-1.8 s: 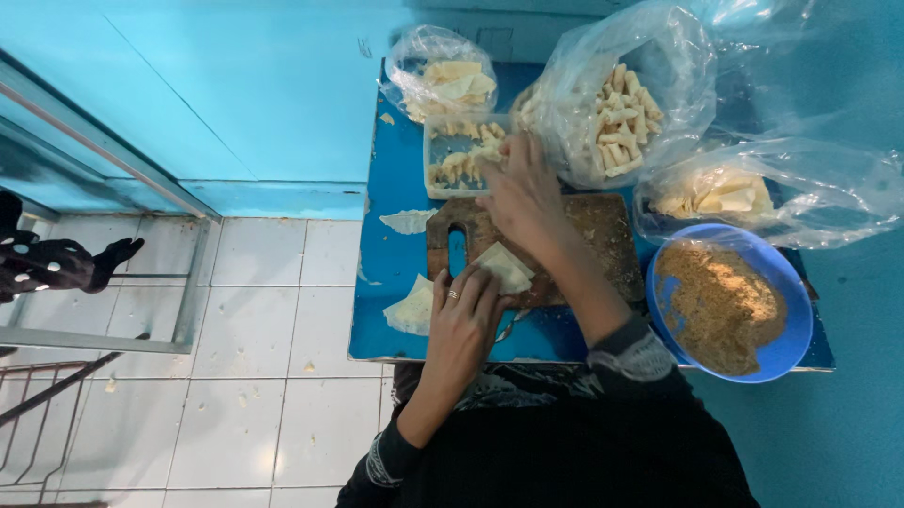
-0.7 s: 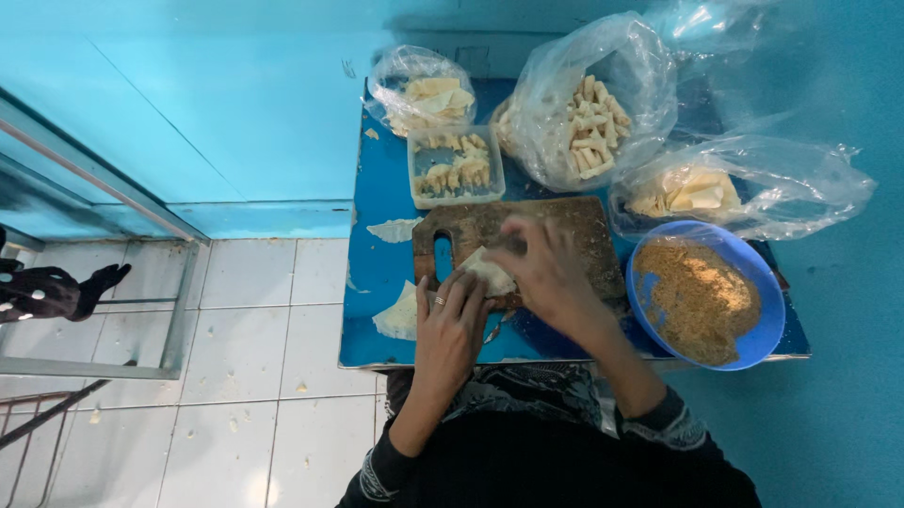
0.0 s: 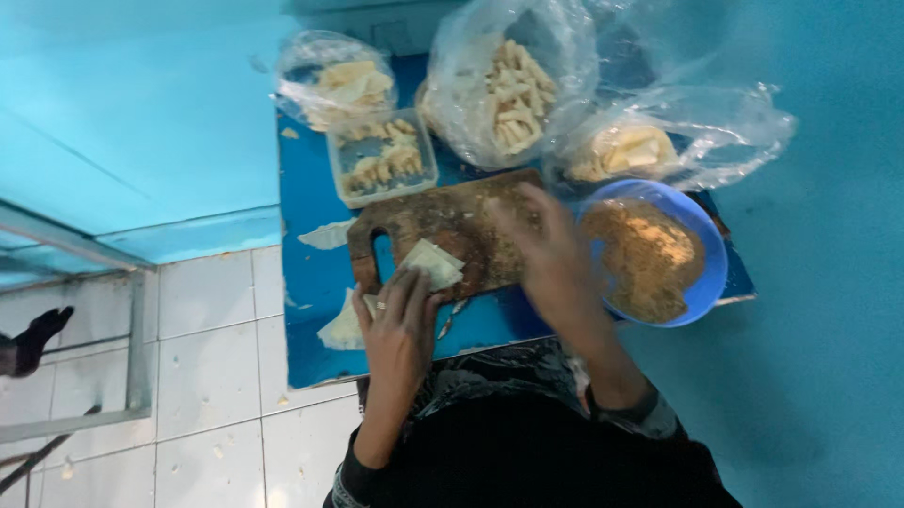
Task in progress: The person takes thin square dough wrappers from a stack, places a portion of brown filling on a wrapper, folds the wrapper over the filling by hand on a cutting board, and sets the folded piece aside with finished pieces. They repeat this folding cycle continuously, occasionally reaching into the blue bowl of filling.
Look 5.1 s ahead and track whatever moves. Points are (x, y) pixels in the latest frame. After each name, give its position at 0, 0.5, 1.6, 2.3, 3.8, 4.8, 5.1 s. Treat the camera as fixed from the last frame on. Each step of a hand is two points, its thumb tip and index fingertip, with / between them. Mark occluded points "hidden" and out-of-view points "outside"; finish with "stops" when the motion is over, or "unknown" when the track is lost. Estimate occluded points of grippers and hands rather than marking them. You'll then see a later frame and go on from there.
thin pale dough wrapper: (429, 268) (425, 271) (433, 268) (433, 264) (428, 256) (431, 251) (427, 248)
left hand: (433, 298)/(424, 276) (403, 296)/(391, 283) (420, 287)/(412, 285) (422, 282)/(415, 271) (420, 276)/(409, 274) (419, 264)/(416, 253) (414, 269)/(417, 258)
right hand: (537, 251)/(503, 206) (607, 289)/(604, 235) (484, 284)/(464, 272) (463, 281)/(460, 269) (441, 272)/(449, 262) (437, 266)/(435, 256) (435, 257)/(440, 251)

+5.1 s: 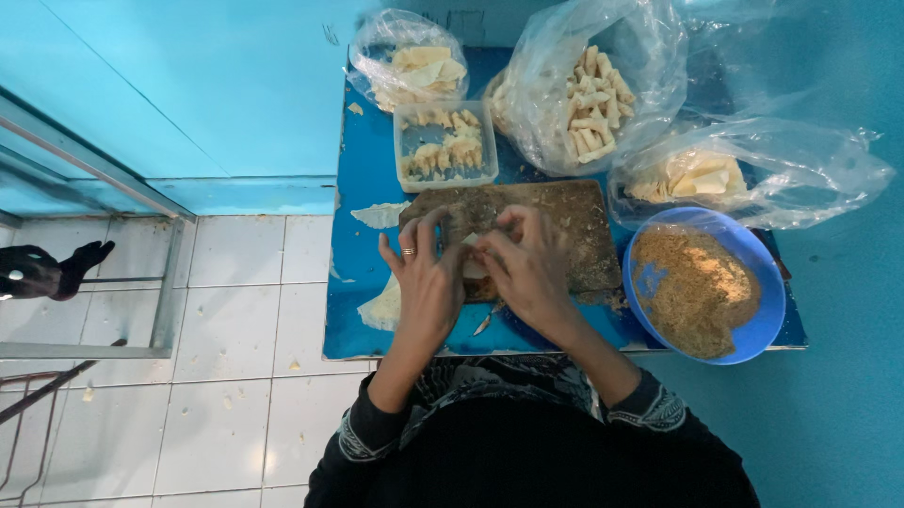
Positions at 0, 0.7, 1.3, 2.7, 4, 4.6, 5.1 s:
thin pale dough wrapper: (472, 243) (494, 211) hidden hidden hidden hidden hidden
thin pale dough wrapper: (473, 268) (473, 268) (499, 266) (476, 278) (482, 272) stops
left hand: (456, 261)/(462, 251) (453, 262)/(439, 260) (481, 256)/(481, 245) (447, 294)/(452, 279) (473, 286)/(467, 281) (471, 295)/(479, 284) (471, 285)/(464, 284)
right hand: (480, 253)/(485, 248) (509, 219)/(516, 205) (675, 262)/(680, 224) (509, 291)/(501, 271) (508, 287)/(510, 273) (499, 282)/(508, 264) (491, 292)/(487, 279)

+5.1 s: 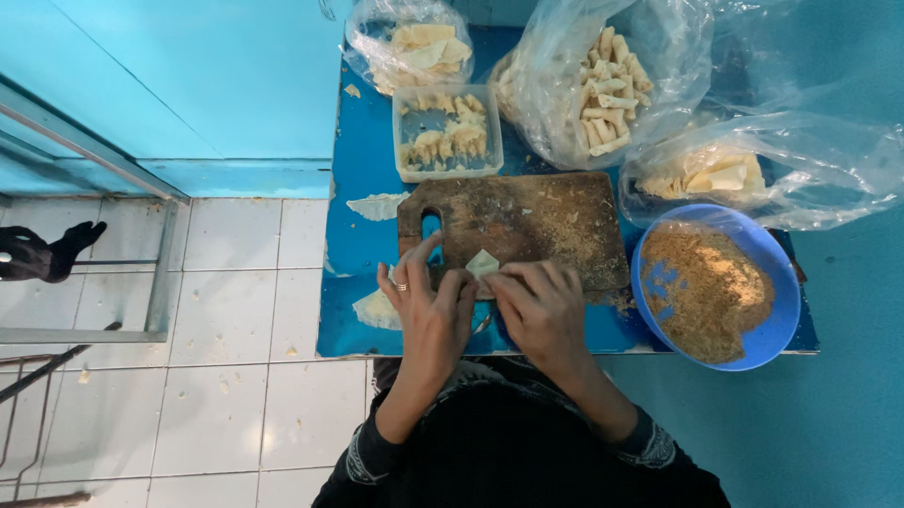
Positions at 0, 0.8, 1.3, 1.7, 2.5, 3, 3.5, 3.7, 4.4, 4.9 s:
thin pale dough wrapper: (482, 268) (483, 263) (483, 261) (483, 259) (475, 245) (604, 128) hidden hidden hidden hidden
thin pale dough wrapper: (377, 308) (377, 308) (377, 308) (377, 308) (397, 313) (409, 316) (412, 317) (420, 313) (492, 278) (509, 271)
left hand: (472, 283)/(465, 281) (474, 274)/(462, 278) (473, 271)/(466, 266) (475, 275)/(468, 270) (435, 255)/(412, 247) (400, 283)/(386, 272) (395, 283)/(393, 274) (403, 285)/(399, 275) (460, 262)/(451, 247) (503, 287)/(462, 227)
right hand: (494, 291)/(489, 277) (489, 275)/(504, 268) (493, 272)/(501, 265) (490, 270)/(495, 263) (487, 255)/(489, 244) (604, 143)/(607, 138) (588, 210)/(590, 192) (468, 295)/(467, 265) (503, 273)/(486, 255) (519, 269)/(512, 247)

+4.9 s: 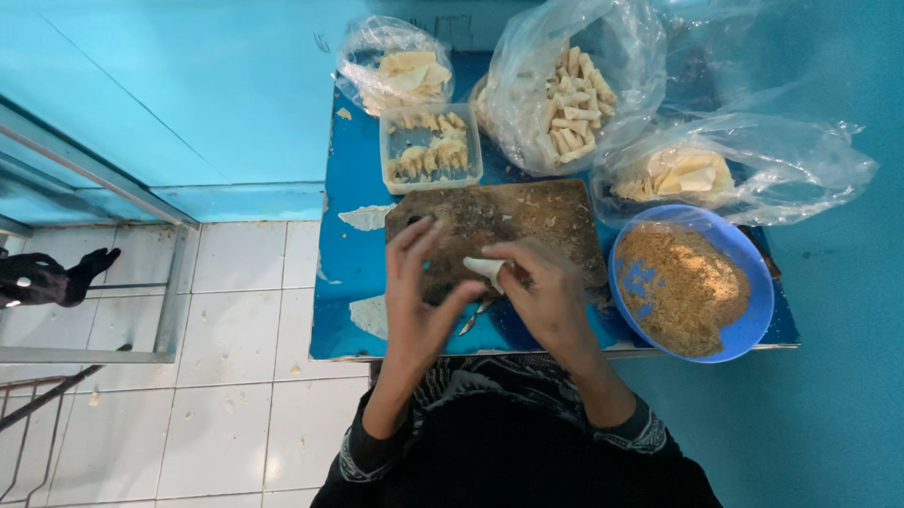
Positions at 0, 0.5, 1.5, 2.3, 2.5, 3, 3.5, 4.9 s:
thin pale dough wrapper: (484, 270) (480, 266) (454, 266) (453, 249) (457, 256) (465, 248) (476, 255) (475, 248)
thin pale dough wrapper: (369, 315) (369, 315) (369, 315) (369, 315) (369, 315) (369, 315) (369, 315) (462, 267)
left hand: (481, 286)/(439, 229) (462, 267)/(466, 243) (414, 286)/(423, 265) (436, 281)/(415, 243) (458, 274)/(436, 226) (451, 271)/(455, 249) (443, 274)/(449, 239) (462, 266)/(452, 238)
right hand: (499, 271)/(491, 250) (497, 261)/(499, 257) (454, 297)/(454, 279) (467, 256)/(459, 230) (480, 255)/(475, 236) (492, 258)/(485, 246) (507, 264)/(509, 238) (488, 269)/(489, 238)

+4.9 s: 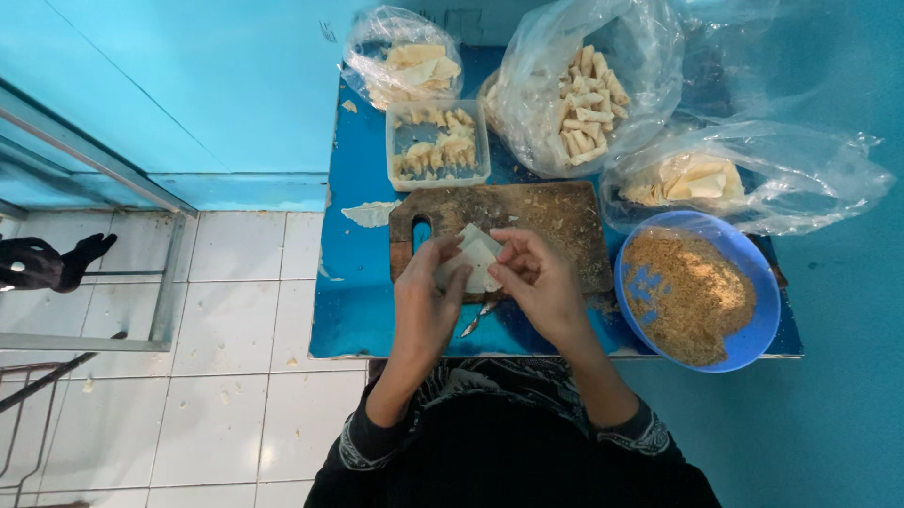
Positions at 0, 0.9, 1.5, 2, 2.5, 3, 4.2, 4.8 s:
thin pale dough wrapper: (468, 270) (478, 261) (480, 262) (478, 259) (476, 261) (477, 257) (476, 251) (457, 247)
left hand: (467, 267)/(457, 239) (462, 286)/(471, 260) (462, 279)/(471, 261) (459, 280)/(471, 263) (458, 283)/(470, 263) (453, 283)/(467, 263) (446, 275)/(454, 245) (447, 272)/(442, 272)
right hand: (493, 271)/(494, 239) (454, 196)/(443, 171) (451, 178)/(458, 162) (500, 252)/(480, 232) (516, 248)/(468, 223) (603, 274)/(581, 225) (640, 286)/(661, 273) (494, 280)/(475, 258)

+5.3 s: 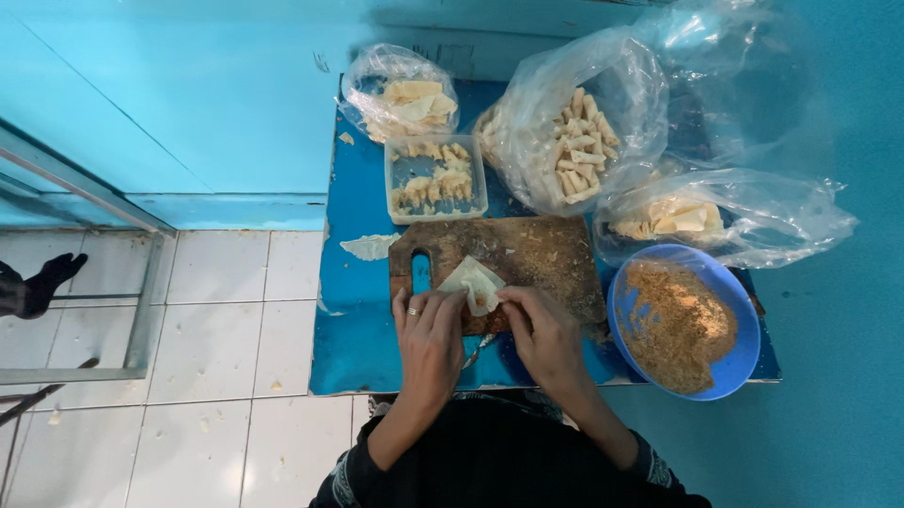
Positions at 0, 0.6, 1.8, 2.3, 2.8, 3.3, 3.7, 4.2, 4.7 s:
thin pale dough wrapper: hidden hidden hidden hidden hidden hidden (474, 284) (478, 278) (505, 288)
thin pale dough wrapper: (472, 286) (472, 285) (467, 274) (470, 272) (470, 269) (463, 269) (465, 266) hidden hidden
left hand: (457, 307)/(461, 295) (463, 302)/(457, 291) (463, 292)/(457, 285) (463, 289)/(458, 279) (456, 287)/(458, 280) (452, 288)/(449, 265) (454, 290)/(440, 285) (455, 287)/(448, 288) (482, 290)/(491, 271)
right hand: (505, 305)/(503, 290) (488, 304)/(489, 288) (476, 293)/(484, 284) (478, 294)/(478, 287) (478, 284)/(480, 277) (474, 262)/(484, 256) (468, 256)/(485, 250) (585, 177)/(585, 148) (679, 298)/(677, 265)

